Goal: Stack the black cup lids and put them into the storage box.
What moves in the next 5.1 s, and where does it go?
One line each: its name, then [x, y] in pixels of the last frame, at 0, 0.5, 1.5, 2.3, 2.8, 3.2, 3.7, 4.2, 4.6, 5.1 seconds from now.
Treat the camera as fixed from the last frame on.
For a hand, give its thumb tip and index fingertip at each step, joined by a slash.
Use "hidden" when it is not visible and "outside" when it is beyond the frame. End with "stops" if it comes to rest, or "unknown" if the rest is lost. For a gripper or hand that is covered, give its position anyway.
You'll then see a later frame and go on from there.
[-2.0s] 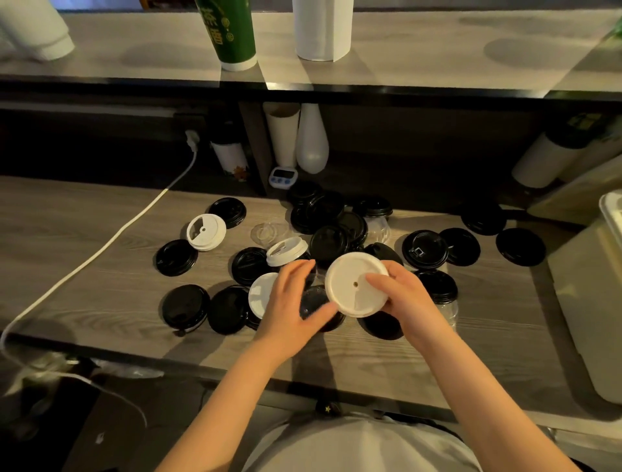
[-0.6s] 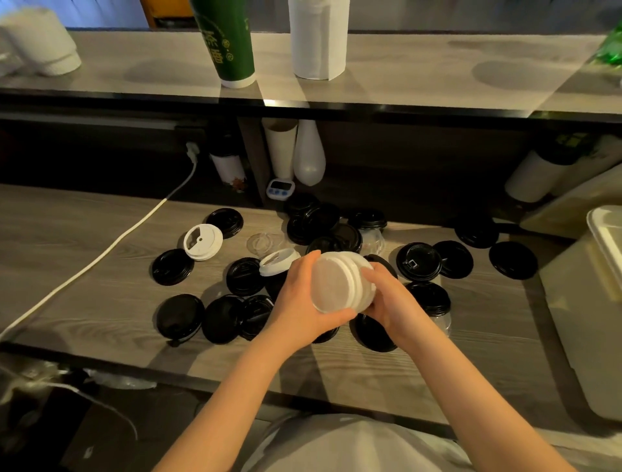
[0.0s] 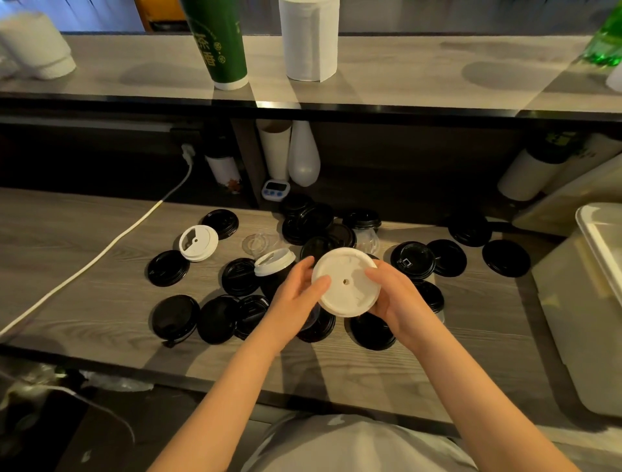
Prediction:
stack of white cup lids: [346, 282] [290, 281] [216, 259] [275, 271] [248, 285] [239, 290] [292, 264] [497, 250] [579, 245] [575, 244]
white cup lid: [346, 282] [287, 281] [217, 255] hidden hidden hidden hidden hidden hidden hidden
white cup lid: [274, 262] [274, 262] [275, 256] [282, 268] [249, 281] [240, 287] [294, 261] [501, 249] [588, 243] [582, 243]
clear plastic dome lid: [302, 311] [302, 311] [302, 311] [302, 311] [302, 311] [291, 305] [380, 252] outside outside [617, 268]
left hand: [331, 277]/[319, 255] [281, 286]/[265, 259] [213, 260]/[193, 252] [268, 258]/[270, 255] [241, 281]/[234, 276] [232, 286]/[223, 282] [282, 260]/[278, 250] [489, 239]/[475, 232] [581, 233]/[548, 222] [578, 233]/[542, 224]
right hand: [363, 272]/[347, 266] [303, 276]/[297, 259] [265, 263]/[276, 237] [271, 300]/[275, 239] [299, 314]/[295, 274] [292, 323]/[286, 287] [369, 267]/[378, 238] [614, 260]/outside outside outside

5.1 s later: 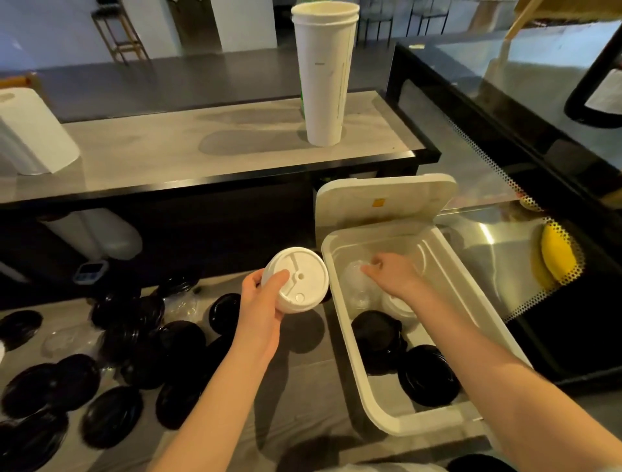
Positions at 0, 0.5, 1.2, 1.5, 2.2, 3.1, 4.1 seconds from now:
stack of white cup lids: [295, 280] [316, 259] [422, 262] [414, 278] [407, 289] hidden [347, 305]
white cup lid: [297, 278] [317, 257] hidden hidden hidden hidden hidden
left hand: [285, 273]/[273, 266] [303, 247]/[294, 247] [402, 253]/[391, 253] [373, 297]/[372, 271] [374, 301]/[365, 282] [333, 286]/[329, 260] [110, 427]/[104, 385]
right hand: [362, 264]/[372, 258] [370, 243]/[370, 225] [413, 294]/[418, 223] [413, 304]/[406, 242] [411, 310]/[398, 252] [371, 293]/[371, 256] [196, 369]/[223, 327]

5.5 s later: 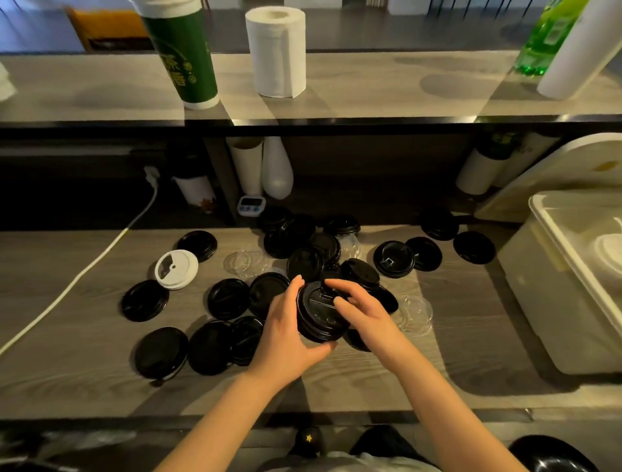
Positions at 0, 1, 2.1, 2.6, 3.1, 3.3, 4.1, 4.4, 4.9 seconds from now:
black cup lid: [320, 315] [265, 331] [226, 314] [255, 310] [414, 276] [497, 271] [571, 271] [580, 266] outside
black cup lid: [324, 307] [266, 329] [227, 311] [256, 308] [412, 274] [492, 269] [563, 271] [572, 265] [619, 256]
black cup lid with tethered plug: [269, 294] [269, 294] [278, 278] [309, 296] [548, 293] outside [590, 295] [593, 296] [604, 298]
left hand: [335, 339]/[300, 273] [252, 334]/[248, 321] [218, 308]/[210, 302] [248, 305]/[243, 294] [404, 267]/[400, 254] [481, 259]/[479, 249] [552, 262]/[548, 251] [557, 257]/[562, 246] [606, 245]/[601, 232]
right hand: [327, 303]/[323, 282] [287, 298]/[285, 288] [292, 268]/[292, 264] [325, 282]/[324, 276] [579, 294]/[585, 285] outside [602, 283]/[609, 297] [593, 285]/[612, 293] outside

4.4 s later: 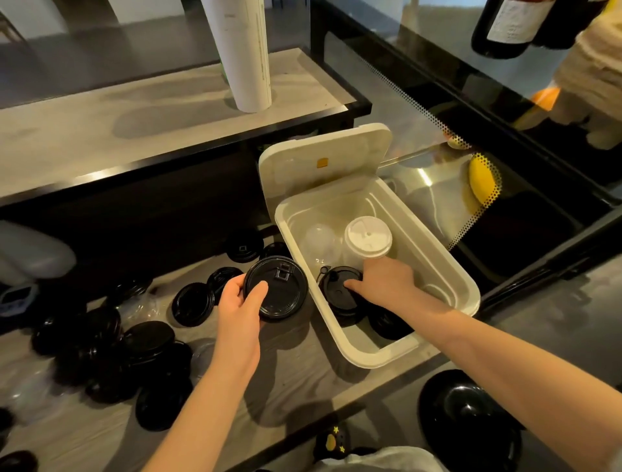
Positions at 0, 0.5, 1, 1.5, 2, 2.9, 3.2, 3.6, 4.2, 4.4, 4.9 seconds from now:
black cup lid: [275, 288] [307, 266] [373, 272] [406, 304] [399, 307] [393, 310] [393, 310] [393, 310] [393, 310] [393, 310] hidden
black cup lid: [275, 287] [307, 265] [373, 271] [406, 303] [399, 306] [393, 310] [393, 310] [393, 310] [393, 310] [393, 310] hidden
clear plastic dome lid: [203, 360] [203, 360] [203, 360] [203, 360] [203, 360] [203, 360] [203, 360] [203, 360] [181, 357] [119, 373] [39, 398]
left hand: [265, 281]/[264, 270] [298, 257]/[293, 244] [366, 263]/[360, 246] [361, 301]/[349, 291] [361, 300]/[348, 291] [293, 262]/[289, 231] [194, 296]/[189, 266] [107, 373]/[101, 346] [105, 385]/[106, 361] [99, 380]/[103, 357] [14, 417]/outside
right hand: [345, 276]/[366, 275] [349, 241]/[356, 250] [383, 268]/[374, 250] [407, 299]/[389, 281] [395, 297]/[377, 275] [340, 255]/[341, 228] [247, 286]/[247, 258] [184, 362]/[186, 330] [169, 374]/[176, 333] [107, 407]/[99, 359] [32, 425]/[21, 373]

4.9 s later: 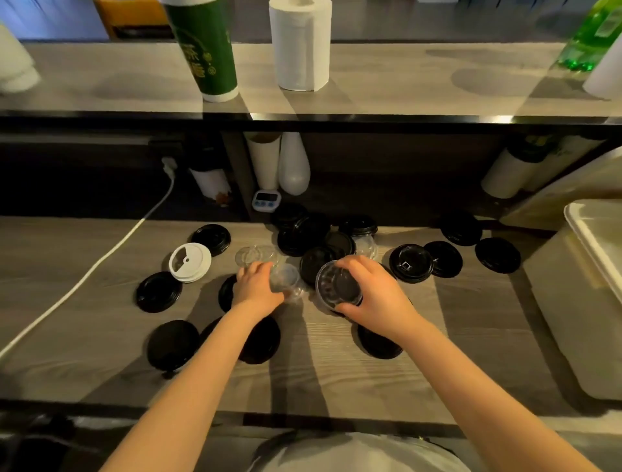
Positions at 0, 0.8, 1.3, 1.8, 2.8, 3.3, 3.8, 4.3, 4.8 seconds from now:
clear plastic dome lid: [339, 285] [318, 256] [316, 253] [312, 262] [342, 250] [348, 242] [345, 235] [356, 258] [321, 236]
clear plastic dome lid: [284, 280] [288, 268] [304, 256] [311, 265] hidden hidden hidden hidden hidden
clear plastic dome lid: [255, 257] [255, 257] [255, 257] [255, 257] [267, 259] [313, 245] [332, 243] [354, 263] hidden
left hand: [282, 289]/[270, 260] [302, 286]/[278, 249] [312, 276]/[303, 230] [292, 247]/[288, 230] [272, 261]/[261, 235] [324, 260]/[312, 218] [351, 259]/[334, 213] [355, 268]/[343, 238] [325, 243]/[312, 223]
right hand: [334, 303]/[333, 260] [310, 270]/[320, 226] [311, 269]/[317, 222] [302, 287]/[308, 228] [338, 258]/[349, 230] [337, 240]/[355, 224] [342, 234]/[349, 215] [369, 248]/[361, 231] [369, 244]/[375, 237]

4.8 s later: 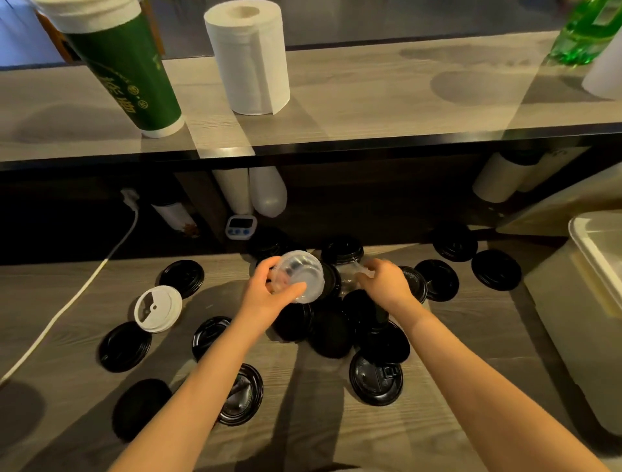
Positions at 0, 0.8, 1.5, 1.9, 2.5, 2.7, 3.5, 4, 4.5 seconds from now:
clear plastic dome lid: [297, 276] [308, 289] [508, 308] outside outside outside [617, 266] [619, 269] outside
clear plastic dome lid: [354, 275] [376, 287] [615, 320] outside outside outside [620, 266] [621, 269] outside
left hand: [302, 284]/[287, 260] [315, 292]/[299, 271] [537, 297]/[490, 277] [592, 276]/[608, 292] outside outside [613, 273]/[590, 225] [531, 278]/[512, 243] [396, 342]/[376, 313]
right hand: [355, 274]/[361, 262] [368, 297]/[383, 272] [584, 336]/[600, 278] outside outside outside [611, 292]/[597, 236] [607, 275]/[598, 239] [465, 351]/[455, 324]

